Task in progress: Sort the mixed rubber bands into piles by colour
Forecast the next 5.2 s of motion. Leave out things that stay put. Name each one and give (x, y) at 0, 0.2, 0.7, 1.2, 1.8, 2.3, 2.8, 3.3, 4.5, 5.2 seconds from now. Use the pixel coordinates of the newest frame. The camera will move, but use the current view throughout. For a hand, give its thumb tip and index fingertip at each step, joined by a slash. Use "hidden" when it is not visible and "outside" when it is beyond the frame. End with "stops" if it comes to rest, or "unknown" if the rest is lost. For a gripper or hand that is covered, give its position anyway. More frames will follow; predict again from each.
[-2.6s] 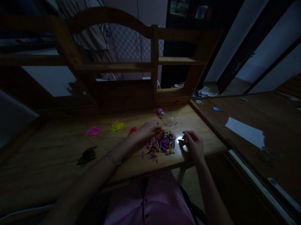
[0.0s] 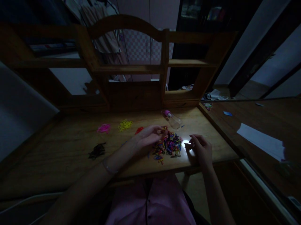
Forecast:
yellow rubber band: (163, 132) (153, 133) hidden hidden hidden hidden hidden hidden hidden hidden
left hand: (161, 129)/(165, 127) (152, 130)/(158, 128) (118, 116)/(125, 115) (124, 118)/(130, 117) (161, 143)/(165, 141) (169, 139)/(171, 137) (170, 139)/(170, 139) (172, 133)/(171, 133) unknown
right hand: (193, 137)/(191, 137) (193, 137)/(191, 137) (193, 137)/(191, 137) (193, 137)/(191, 137) (193, 137)/(191, 137) (194, 137)/(192, 137) (194, 137)/(192, 137) (194, 137)/(192, 137) (193, 137)/(191, 137) (176, 139)/(176, 137)

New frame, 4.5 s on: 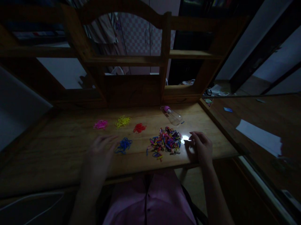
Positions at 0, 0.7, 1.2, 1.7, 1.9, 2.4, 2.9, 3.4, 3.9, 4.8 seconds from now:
black rubber band: hidden hidden (175, 132) (166, 142) (164, 145) (120, 150) (90, 149) hidden hidden hidden
right hand: (193, 134)/(191, 134) (176, 135)/(175, 134) (178, 133)/(179, 133) (168, 144)/(167, 142) (167, 146)/(167, 144) (175, 144)/(174, 144) (184, 141)/(183, 142) (178, 135)/(177, 132) (178, 134)/(178, 133) (180, 132)/(174, 131)

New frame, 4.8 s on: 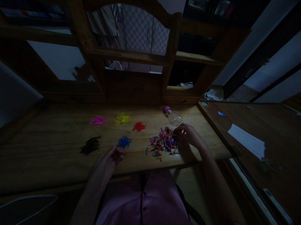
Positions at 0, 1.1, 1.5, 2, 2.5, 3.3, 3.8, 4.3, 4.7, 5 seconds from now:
small bunch of black rubber bands: hidden (178, 134) (178, 134) (178, 128) (141, 160) (142, 159) (107, 149) hidden hidden hidden
left hand: (117, 148)/(119, 151) (117, 149)/(119, 151) (117, 149)/(120, 152) (117, 149)/(121, 152) (141, 151)/(146, 146) (143, 156)/(148, 140) (106, 149)/(113, 135) (82, 136)/(91, 131) (150, 147)/(152, 143) (151, 148)/(152, 144)
right hand: (180, 133)/(174, 132) (180, 130)/(180, 133) (179, 133)/(180, 135) (176, 128)/(175, 128) (145, 161)/(142, 158) (188, 134)/(187, 134) (194, 136)/(193, 136) stops

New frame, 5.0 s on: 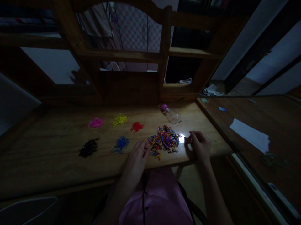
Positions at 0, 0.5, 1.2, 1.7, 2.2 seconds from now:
right hand: (192, 133)/(191, 133) (184, 146)/(182, 144) (180, 143)/(176, 141) (182, 140)/(182, 139) (182, 140)/(178, 135)

